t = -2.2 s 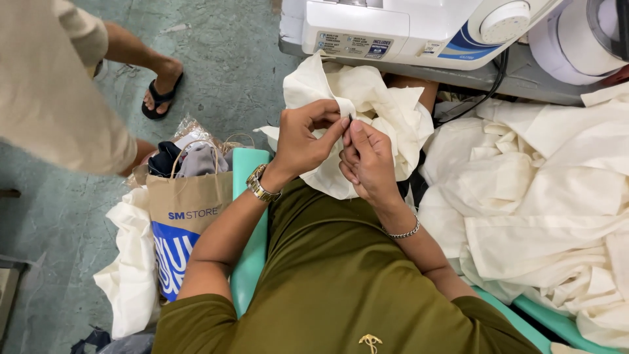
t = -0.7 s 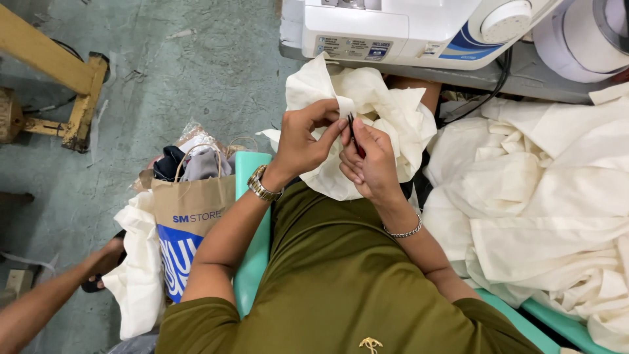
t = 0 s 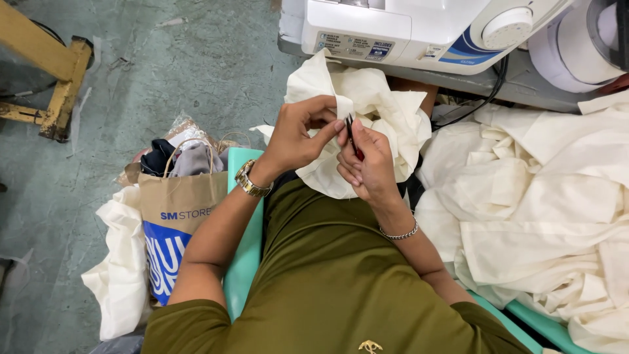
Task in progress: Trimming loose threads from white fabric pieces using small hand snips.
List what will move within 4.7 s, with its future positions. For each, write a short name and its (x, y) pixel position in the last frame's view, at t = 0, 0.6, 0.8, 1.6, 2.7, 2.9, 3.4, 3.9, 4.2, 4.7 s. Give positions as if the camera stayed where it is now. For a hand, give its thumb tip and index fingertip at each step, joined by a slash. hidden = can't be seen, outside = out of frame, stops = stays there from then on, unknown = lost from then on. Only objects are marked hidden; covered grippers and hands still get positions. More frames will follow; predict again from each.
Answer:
white fabric piece: (362, 110) (355, 108) (356, 106) (356, 102) (365, 108) (367, 105) (368, 124) (370, 121) (371, 118) (363, 114)
small red and black thread snips: (353, 139) (350, 133) (350, 132) (347, 122) (367, 131) (376, 129) (426, 162) (400, 153) (391, 145) (386, 139)
left hand: (341, 122)/(344, 110) (339, 119)/(343, 107) (338, 119)/(345, 108) (339, 120)/(342, 109) (348, 121)/(348, 132) (345, 119)/(348, 129) (339, 111)/(342, 124) (345, 118)/(340, 136) (342, 122)/(337, 137) (352, 140)/(339, 153)
right hand: (360, 119)/(340, 144) (357, 117)/(339, 140) (357, 116)/(339, 139) (353, 118)/(340, 143) (354, 127)/(348, 131) (359, 124)/(353, 127) (409, 154)/(399, 158) (381, 135)/(379, 165) (371, 130)/(362, 149) (373, 126)/(367, 111)

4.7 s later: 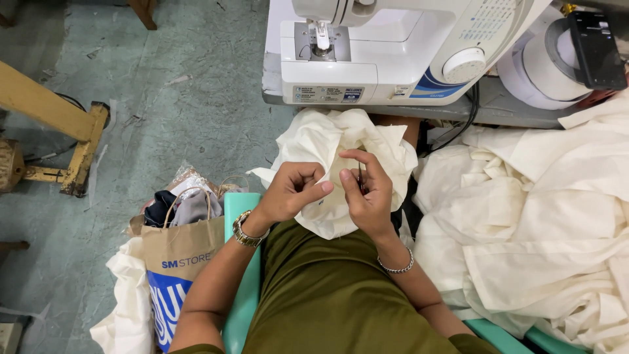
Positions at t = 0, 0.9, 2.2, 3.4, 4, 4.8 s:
small red and black thread snips: (361, 179) (383, 158) (356, 188) (339, 192) (331, 184) (331, 187)
left hand: (331, 182)/(321, 195) (329, 192)/(317, 199) (334, 206)/(330, 216) (296, 156)/(294, 149) (304, 156)/(304, 152) (315, 160)/(310, 163)
right hand: (347, 169)/(340, 155) (375, 149)/(367, 147) (334, 210)/(336, 191) (317, 192)/(317, 171) (340, 179)/(310, 177) (338, 169)/(311, 184)

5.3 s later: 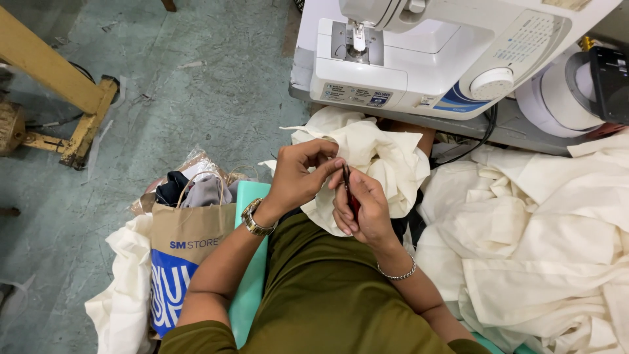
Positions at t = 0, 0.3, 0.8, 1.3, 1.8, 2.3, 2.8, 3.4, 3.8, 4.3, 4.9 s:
small red and black thread snips: (350, 190) (352, 189) (353, 192) (354, 188) (354, 184) (353, 184) (353, 182) (353, 179) (357, 177) (357, 171) (359, 181)
left hand: (344, 160)/(340, 158) (339, 160)/(336, 157) (336, 160)/(338, 157) (337, 160)/(338, 159) (340, 160)/(340, 161) (340, 158)/(340, 159) (341, 161)/(344, 159) (340, 159)/(341, 160) (346, 162)/(347, 163) (351, 161)/(352, 163) (348, 160)/(350, 159)
right hand: (355, 173)/(330, 185) (357, 172)/(331, 184) (357, 175)/(331, 185) (360, 173)/(332, 179) (358, 170)/(334, 179) (358, 168)/(334, 179) (359, 165)/(336, 181) (358, 163)/(334, 180) (362, 167)/(341, 184) (363, 167)/(350, 190) (363, 166)/(343, 182)

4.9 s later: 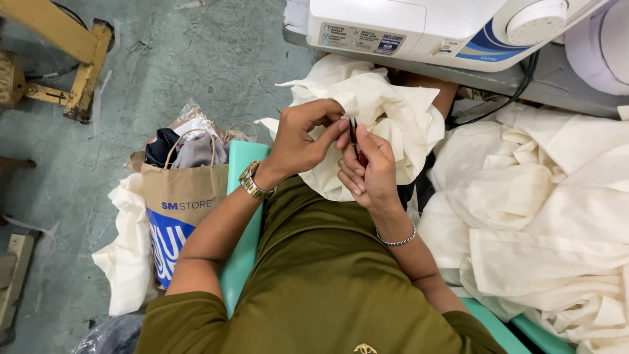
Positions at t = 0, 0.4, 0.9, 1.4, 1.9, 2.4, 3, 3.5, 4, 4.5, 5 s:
white fabric piece: (368, 112) (360, 109) (358, 108) stops
left hand: (345, 118)/(347, 117) (347, 124)/(350, 114) (348, 124)/(349, 117) (342, 118)/(342, 116) (347, 122)/(345, 116) (345, 119)/(344, 127) (337, 116)/(338, 126) (339, 119)/(336, 128) (340, 119)/(339, 125) (342, 117)/(341, 124) (340, 118)/(337, 128)
right hand: (363, 126)/(339, 145) (368, 127)/(342, 146) (367, 127)/(347, 149) (362, 125)/(341, 149) (366, 128)/(343, 149) (363, 130)/(337, 150) (356, 131)/(339, 158) (359, 126)/(336, 146) (361, 125)/(337, 145) (360, 127)/(340, 151) (357, 127)/(342, 156)

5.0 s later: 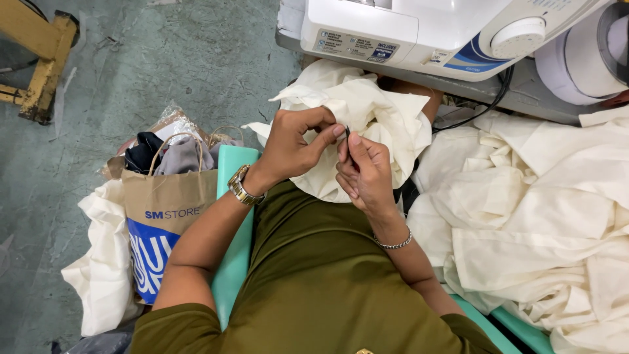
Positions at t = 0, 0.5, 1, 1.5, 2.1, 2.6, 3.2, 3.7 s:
white fabric piece: (356, 114) (355, 113) (354, 114) (353, 114) (368, 124) (366, 124) (353, 119) (352, 119)
small red and black thread snips: (349, 144) (350, 149) (351, 150) (348, 143) (332, 146) (333, 147) (343, 159) (344, 157)
left hand: (342, 124)/(339, 134) (339, 124)/(335, 129) (341, 131)/(335, 129) (342, 132)/(335, 139) (333, 141)/(320, 151) (336, 140)/(320, 150) (336, 139)/(325, 151) (338, 139)/(328, 151)
right hand: (356, 133)/(341, 161) (358, 132)/(338, 157) (358, 133)/(339, 157) (355, 136)/(341, 163) (339, 144)/(336, 171) (339, 143)/(333, 170) (348, 144)/(335, 171) (350, 142)/(340, 171)

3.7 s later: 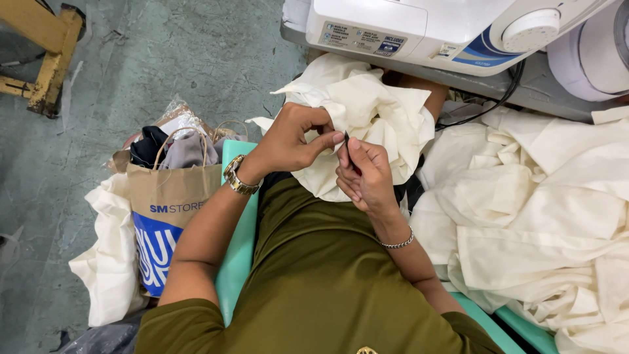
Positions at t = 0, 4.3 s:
small red and black thread snips: (349, 152) (357, 130)
left hand: (343, 134)/(332, 146) (320, 116)/(299, 140)
right hand: (355, 137)/(345, 167) (344, 130)/(339, 130)

